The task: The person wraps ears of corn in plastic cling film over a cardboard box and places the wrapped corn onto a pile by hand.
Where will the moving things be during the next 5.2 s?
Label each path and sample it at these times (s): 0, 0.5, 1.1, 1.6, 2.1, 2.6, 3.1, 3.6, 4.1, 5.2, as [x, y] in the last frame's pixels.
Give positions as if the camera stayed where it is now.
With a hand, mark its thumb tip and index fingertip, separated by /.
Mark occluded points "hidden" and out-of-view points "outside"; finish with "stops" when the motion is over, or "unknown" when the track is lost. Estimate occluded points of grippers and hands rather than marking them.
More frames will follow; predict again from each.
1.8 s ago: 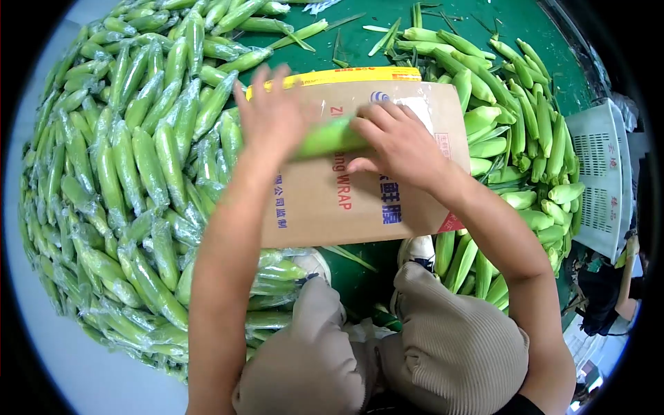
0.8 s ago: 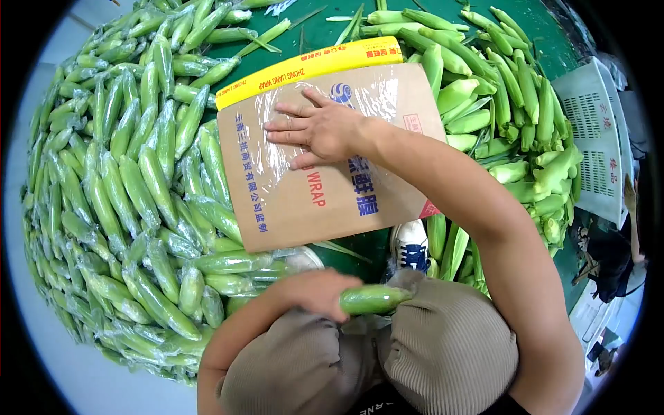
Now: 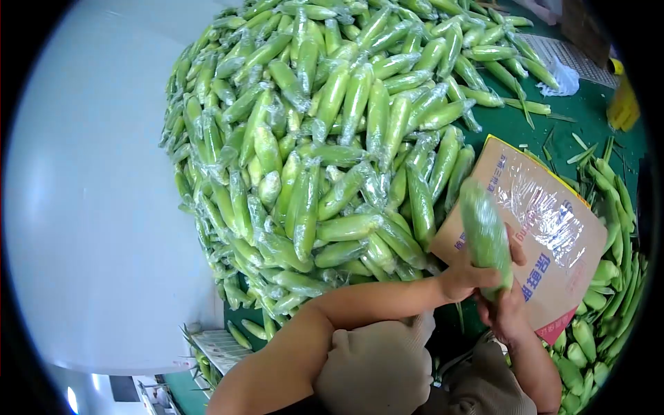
ear of corn in green husk: hidden hidden [571, 310] [594, 211] [560, 208] [558, 206] [532, 241] [548, 199] [528, 240] [489, 288]
left hand: [498, 269]/[506, 233] [394, 127]/[394, 110] [491, 235]/[507, 205] [489, 231]/[503, 206] [540, 210]/[563, 196] [541, 212]/[560, 187] [480, 191]/[482, 186] [551, 177]/[552, 158] [512, 240]/[537, 219] [493, 236]/[503, 217]
right hand: [506, 288]/[483, 265] [600, 302]/[611, 297] [564, 309]/[564, 312] [590, 250]/[604, 219] [570, 272]/[577, 249] [559, 221]/[573, 202] [537, 273]/[550, 248] [541, 227]/[560, 202] [535, 213]/[531, 190] [500, 277]/[486, 257]

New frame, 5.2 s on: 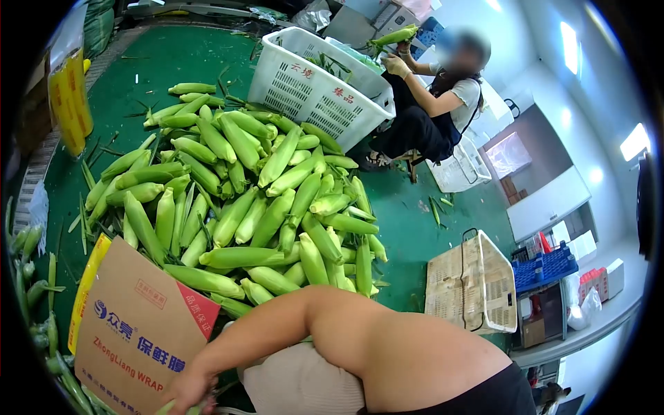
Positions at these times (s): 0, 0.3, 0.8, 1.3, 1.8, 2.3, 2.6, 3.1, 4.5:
ear of corn in green husk: [178, 409] [169, 398] hidden hidden hidden hidden hidden hidden hidden
ear of corn in green husk: hidden hidden hidden hidden [216, 232] [227, 232] [221, 258] stops
left hand: outside/[120, 411] [219, 411]/[218, 409] unknown
right hand: [163, 410]/[158, 408] [141, 370]/[143, 387] outside/[198, 407] [184, 307]/[177, 290] [228, 256]/[225, 228] [242, 250]/[242, 229] [109, 280]/[90, 258] [69, 243]/[74, 241] [202, 311]/[200, 311]

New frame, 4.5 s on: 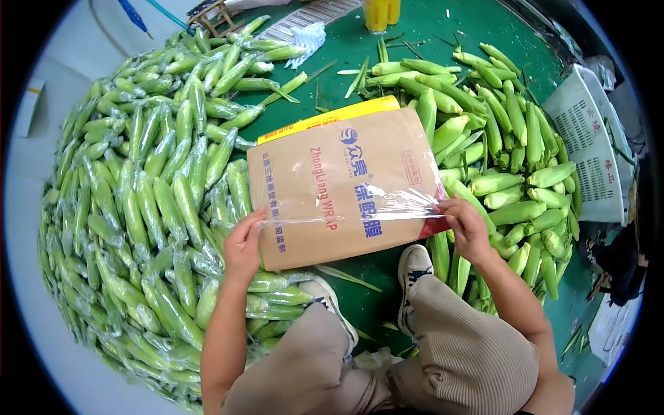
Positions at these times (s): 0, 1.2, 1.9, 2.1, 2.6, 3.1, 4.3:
ear of corn in green husk: [469, 201] [462, 197] [356, 213] [366, 207] [363, 210] [350, 212] [339, 233]
left hand: [257, 220]/[263, 214] [300, 271]/[303, 248] [351, 229]/[354, 194] [349, 229]/[351, 195] [346, 234]/[348, 198] [348, 233]/[348, 192] [328, 237]/[320, 210]
right hand: [447, 216]/[446, 215] [465, 223]/[470, 209] [368, 232]/[363, 195] [440, 235]/[436, 193] [441, 219]/[435, 211] [367, 249]/[368, 195] [346, 249]/[343, 211]

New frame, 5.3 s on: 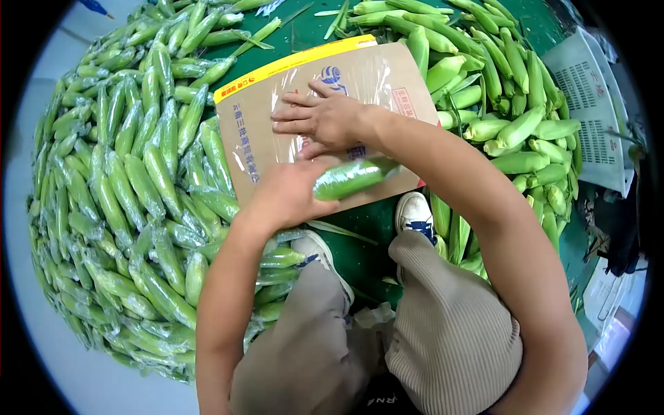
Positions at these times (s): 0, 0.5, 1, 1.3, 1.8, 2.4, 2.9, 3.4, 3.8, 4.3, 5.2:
ear of corn in green husk: [344, 181] [338, 287] [228, 205] hidden hidden hidden hidden hidden hidden hidden hidden
ear of corn in pale green husk: hidden hidden hidden hidden [526, 124] [381, 75] [319, 88] [317, 87] [292, 89] [310, 162] [326, 139]
left hand: [333, 205]/[330, 168] [323, 314]/[339, 262] [254, 219]/[245, 196] [73, 242]/[73, 226] [293, 183]/[283, 147] [279, 176]/[265, 152] [302, 112]/[299, 73] [302, 111]/[298, 72] [271, 150]/[238, 120] [245, 182]/[242, 172] [302, 164]/[306, 125]
right hand: [304, 155]/[277, 127] [361, 303]/[333, 258] [297, 269]/[273, 210] [418, 149]/[423, 139] [508, 132]/[512, 115] [399, 101]/[387, 54] [409, 125]/[393, 96] [377, 66]/[376, 57] [323, 103]/[321, 72] [351, 173]/[336, 141] [289, 109]/[272, 92]

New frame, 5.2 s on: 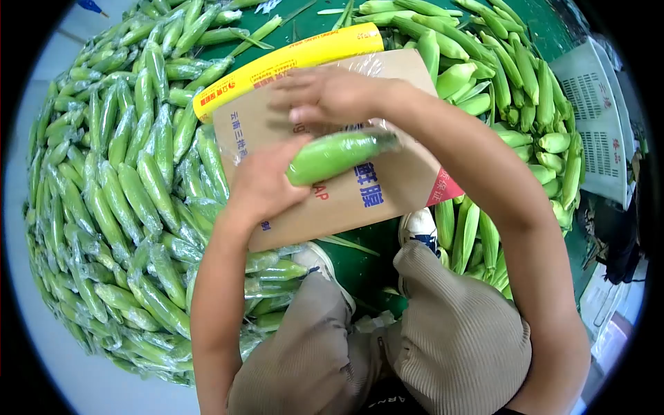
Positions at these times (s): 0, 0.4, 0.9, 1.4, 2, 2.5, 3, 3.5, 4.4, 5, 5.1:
ear of corn in pale green husk: [332, 157] [363, 305] [285, 263] hidden hidden hidden hidden hidden hidden hidden hidden
ear of corn in green husk: hidden hidden hidden hidden [500, 123] [299, 92] [301, 92] [286, 95] [291, 96] [348, 207] [368, 260]
left hand: [306, 183]/[311, 142] [342, 325]/[356, 298] [249, 262]/[231, 236] [80, 222]/[78, 206] [276, 189]/[259, 160] [288, 117]/[285, 73] [292, 115]/[284, 74] [244, 139]/[230, 123] [296, 120]/[285, 84] [325, 233]/[331, 198] [341, 285]/[354, 251]
right hand: [293, 124]/[273, 103] [298, 165]/[273, 131] [336, 291]/[315, 258] [434, 142]/[438, 124] [500, 137]/[506, 111] [322, 107]/[307, 75] [386, 82]/[376, 76] [319, 109]/[314, 70] [309, 114]/[312, 78] [295, 147]/[271, 115] [293, 146]/[272, 111]

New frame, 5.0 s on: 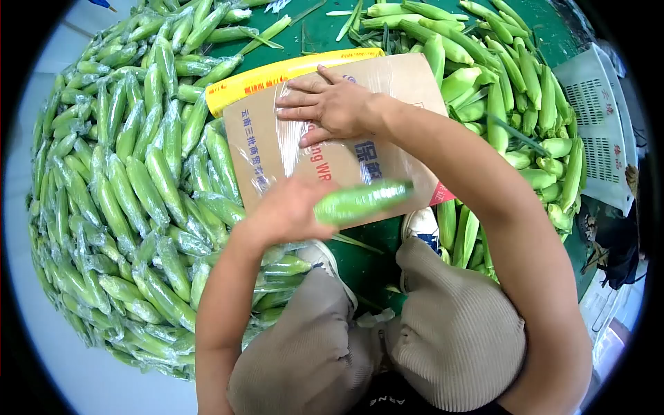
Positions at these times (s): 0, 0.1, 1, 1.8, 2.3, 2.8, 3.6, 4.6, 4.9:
ear of corn in green husk: [355, 203] [372, 256] [235, 205] hidden hidden hidden hidden hidden hidden
long ear of corn in green husk: hidden hidden hidden [492, 118] [341, 51] [311, 92] [312, 93] [291, 91] [294, 91]
left hand: [332, 228]/[338, 194] [346, 279]/[359, 247] [230, 222]/[242, 193] [295, 174]/[285, 142] [285, 166]/[272, 143] [303, 117]/[297, 72] [303, 119]/[297, 77] [261, 153]/[238, 125] [251, 130]/[244, 124]
right hand: [305, 145]/[281, 113] [303, 144]/[282, 110] [300, 258]/[268, 187] [484, 122]/[498, 127] [377, 80]/[374, 28] [400, 127]/[384, 104] [388, 104]/[386, 98] [323, 107]/[322, 66] [330, 109]/[328, 72]

